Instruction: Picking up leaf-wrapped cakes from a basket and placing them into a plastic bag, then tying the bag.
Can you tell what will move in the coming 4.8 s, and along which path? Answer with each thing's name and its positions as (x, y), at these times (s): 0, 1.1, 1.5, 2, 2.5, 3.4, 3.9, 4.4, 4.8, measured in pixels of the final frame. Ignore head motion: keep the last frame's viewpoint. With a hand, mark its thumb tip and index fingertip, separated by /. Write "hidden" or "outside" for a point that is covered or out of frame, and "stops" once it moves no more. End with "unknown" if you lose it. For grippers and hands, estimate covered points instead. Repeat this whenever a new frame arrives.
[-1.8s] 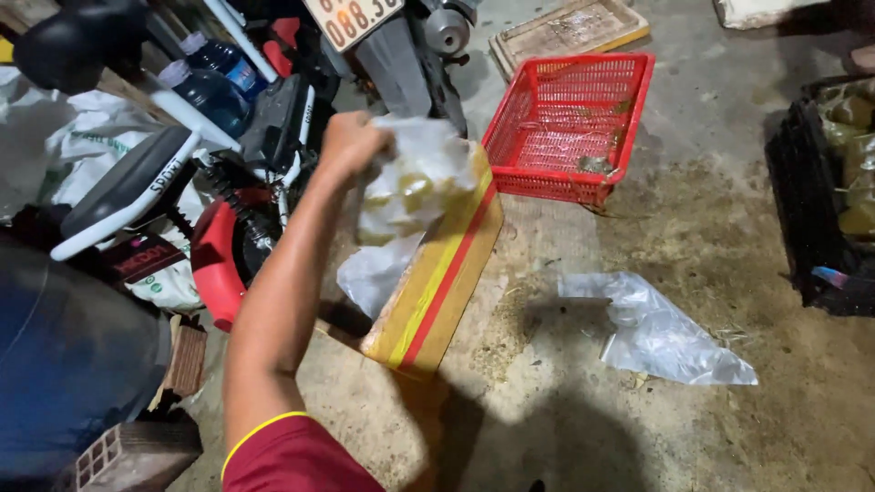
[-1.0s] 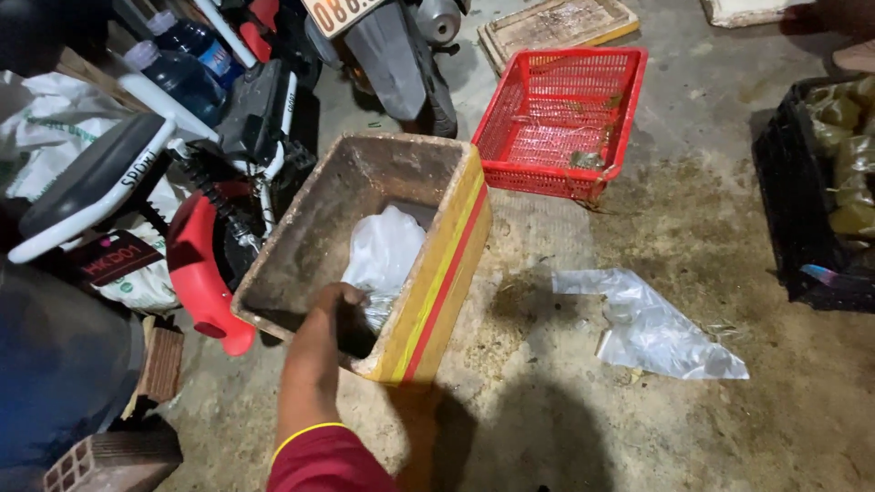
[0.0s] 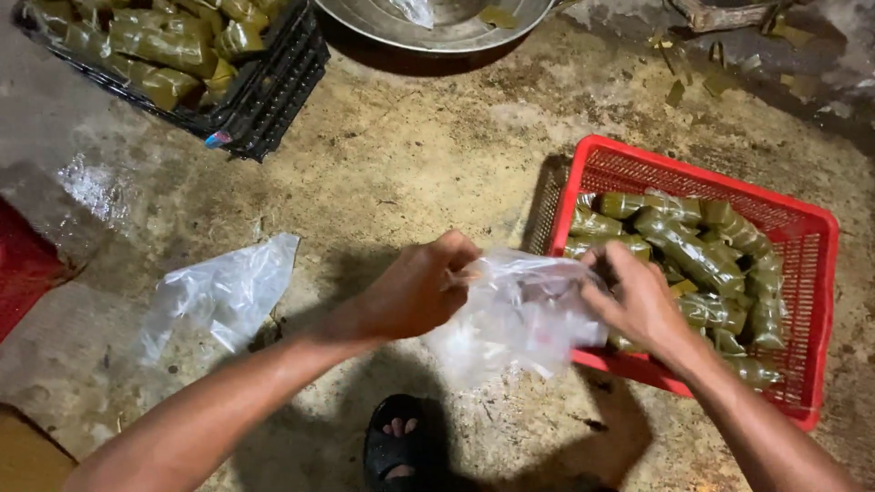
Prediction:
clear plastic bag: (517, 314) (465, 305) (474, 307) (450, 334) (442, 326) (454, 318) (445, 329) (444, 321) (455, 328)
leaf-wrapped cake: hidden (659, 316) (566, 343) (469, 327) (470, 311) (452, 305) stops
leaf-wrapped cake: (604, 247) (604, 247) (604, 247) (604, 247) (604, 247) (610, 236) (505, 351) (443, 323) (443, 324)
leaf-wrapped cake: (708, 312) (708, 312) (708, 312) (708, 312) (708, 312) (708, 312) (708, 312) (708, 312) (685, 325)
left hand: (461, 293)/(473, 270) (449, 247)/(437, 267) (473, 268)/(469, 286) (432, 335)/(428, 347) (413, 314)/(414, 320) (421, 322)/(401, 325) (421, 315)/(417, 323) (417, 307)/(410, 323) (414, 311)/(409, 320)
right hand: (584, 292)/(593, 271) (651, 360)/(655, 332) (567, 325)/(539, 331) (449, 326)/(482, 316) (478, 350)/(498, 338) (611, 270)/(631, 258) (498, 339)/(499, 345) (447, 357)/(466, 336) (610, 317)/(638, 301)

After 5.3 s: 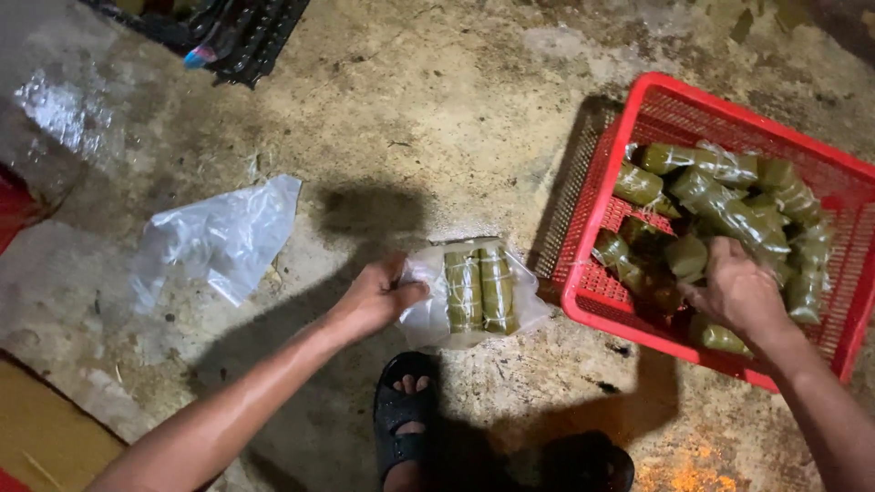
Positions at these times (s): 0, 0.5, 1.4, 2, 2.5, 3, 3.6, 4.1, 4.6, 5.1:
clear plastic bag: (468, 292) (455, 296) (454, 292) (461, 284) (444, 285) (455, 293) (442, 291) (443, 294) (461, 290) (482, 283)
leaf-wrapped cake: (704, 267) (507, 331) (426, 295) (426, 295) (426, 295) (426, 295) (426, 295) (426, 295) hidden hidden
leaf-wrapped cake: (729, 213) (729, 213) (729, 213) (729, 213) (729, 213) (729, 213) (682, 228) (532, 326) (446, 290) (475, 288)
left hand: (425, 289)/(421, 285) (420, 297)/(421, 295) (393, 312)/(391, 301) (405, 307)/(402, 301) (379, 276)/(384, 259) (385, 276)/(389, 266) (407, 300)/(398, 266) (409, 307)/(415, 263) (417, 314)/(419, 317) (463, 290)/(466, 268)
right hand: (688, 284)/(719, 259) (448, 305)/(476, 286) (504, 340)/(505, 322) (448, 341)/(465, 329) (453, 342)/(464, 342) (485, 366)/(482, 363) (662, 249)/(708, 219) (499, 310)/(507, 290) (436, 311)/(461, 274) (467, 341)/(478, 315)

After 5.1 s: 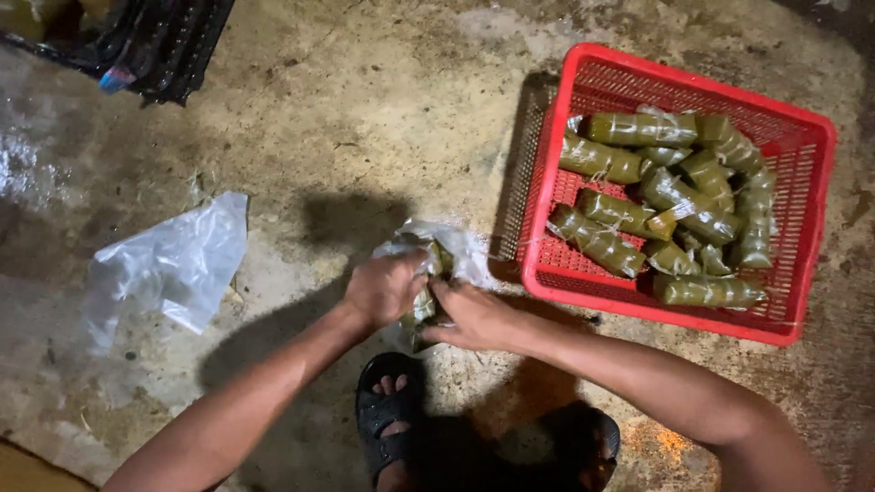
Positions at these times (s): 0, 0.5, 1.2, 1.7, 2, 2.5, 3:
clear plastic bag: (440, 273) (434, 278) (420, 280) (420, 279) (408, 277) (418, 282) (424, 285)
leaf-wrapped cake: (427, 280) (422, 278) (382, 297) (386, 299) (374, 289) (380, 305) (390, 305)
leaf-wrapped cake: (597, 241) (597, 239) (590, 282) (420, 287) (409, 290) (411, 292) (419, 295)
left hand: (422, 283)/(423, 261) (403, 289)/(404, 273) (391, 293)/(391, 269) (390, 303)/(388, 274) (413, 291)/(391, 290) (419, 303)/(397, 273) (420, 276)/(403, 267)
right hand: (431, 333)/(440, 306) (601, 263)/(620, 242) (594, 289)/(575, 266) (415, 322)/(437, 275) (411, 328)/(433, 271) (468, 339)/(465, 321) (493, 390)/(488, 375)

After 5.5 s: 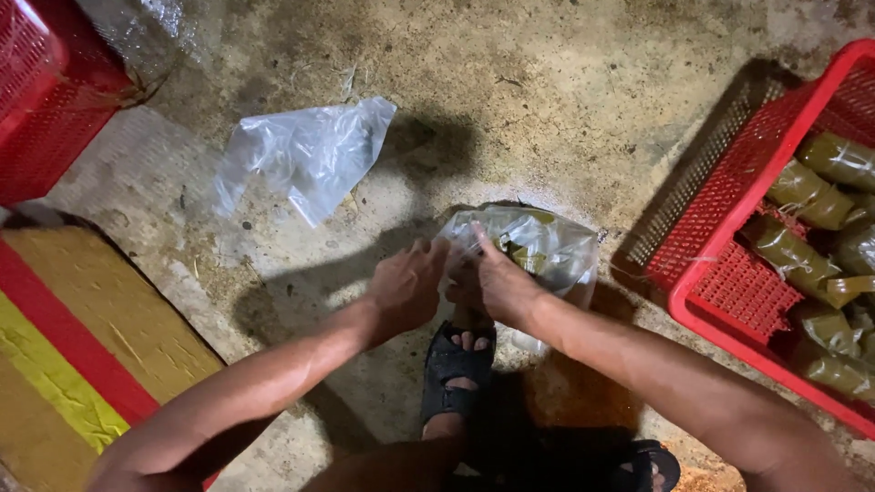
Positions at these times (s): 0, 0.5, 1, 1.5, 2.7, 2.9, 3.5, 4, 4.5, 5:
clear plastic bag: (524, 267) (524, 270) (521, 269) (531, 264) (530, 238) (531, 237) (553, 245) (528, 231) (533, 255) (517, 252)
left hand: (430, 281)/(446, 246) (434, 315)/(456, 259) (428, 277)/(428, 280) (479, 268)/(471, 275) (564, 284)/(565, 269) (581, 294)/(578, 267) (555, 244)/(543, 211) (533, 284)/(532, 284) (551, 254)/(544, 242) (524, 268)/(514, 245)
right hand: (482, 282)/(484, 283) (479, 276)/(474, 263) (584, 345)/(544, 307) (652, 280)/(631, 274) (581, 258)/(565, 257) (584, 297)/(586, 258) (539, 262)/(546, 272) (577, 235)/(557, 243) (533, 272)/(530, 277) (544, 250)/(537, 245)

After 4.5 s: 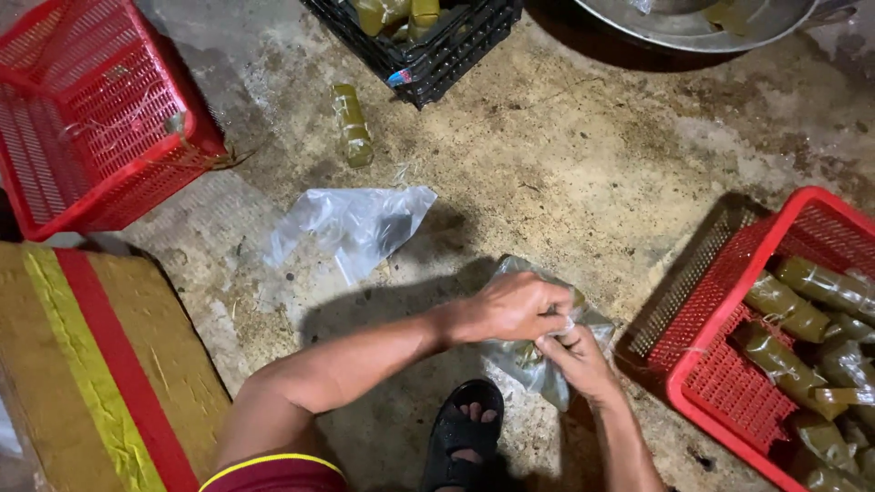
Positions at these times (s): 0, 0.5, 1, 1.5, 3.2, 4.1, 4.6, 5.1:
left hand: (561, 326)/(555, 316) (536, 338)/(528, 318) (567, 308)/(578, 300) (552, 331)/(547, 327) (574, 333)/(576, 336) (568, 332)/(564, 334) (557, 337)/(551, 345) (564, 332)/(557, 331)
right hand: (543, 344)/(539, 349) (554, 325)/(547, 320) (557, 343)/(558, 337) (569, 340)/(573, 340) (553, 336)/(538, 350) (591, 324)/(591, 343) (563, 334)/(577, 328) (563, 344)/(563, 359)

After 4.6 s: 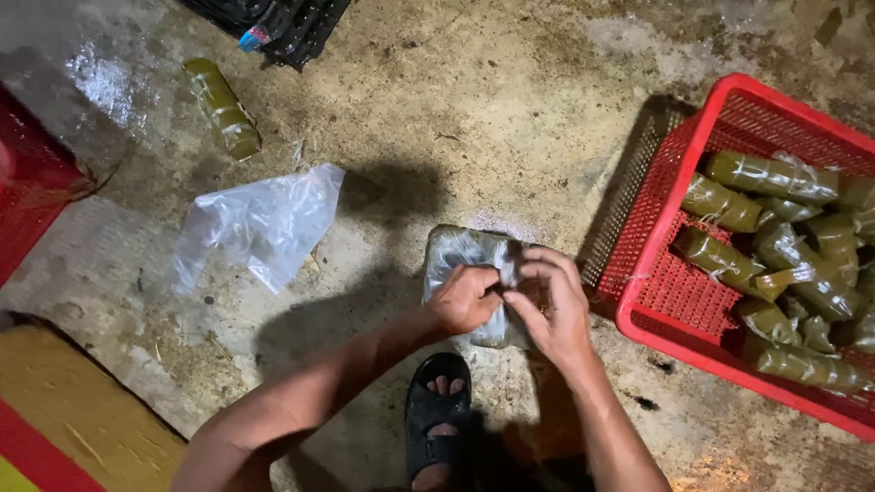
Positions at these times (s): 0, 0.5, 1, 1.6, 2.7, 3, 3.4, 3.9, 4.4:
clear plastic bag: (479, 284) (495, 283) (496, 281) (494, 280) (492, 283) (482, 284) (484, 283) (464, 272) (457, 245)
left hand: (503, 295)/(498, 305) (506, 290)/(499, 291) (502, 294)/(500, 292) (507, 283)/(502, 290) (486, 288)/(463, 254) (461, 244)/(457, 261) (482, 280)/(473, 261) (454, 310)/(439, 229) (440, 290)/(413, 271)
right hand: (506, 293)/(518, 283) (508, 302)/(512, 317) (522, 287)/(511, 279) (509, 296)/(517, 294) (515, 285)/(541, 279) (540, 274)/(531, 275) (520, 280)/(521, 275) (528, 319)/(509, 244) (485, 266)/(488, 251)

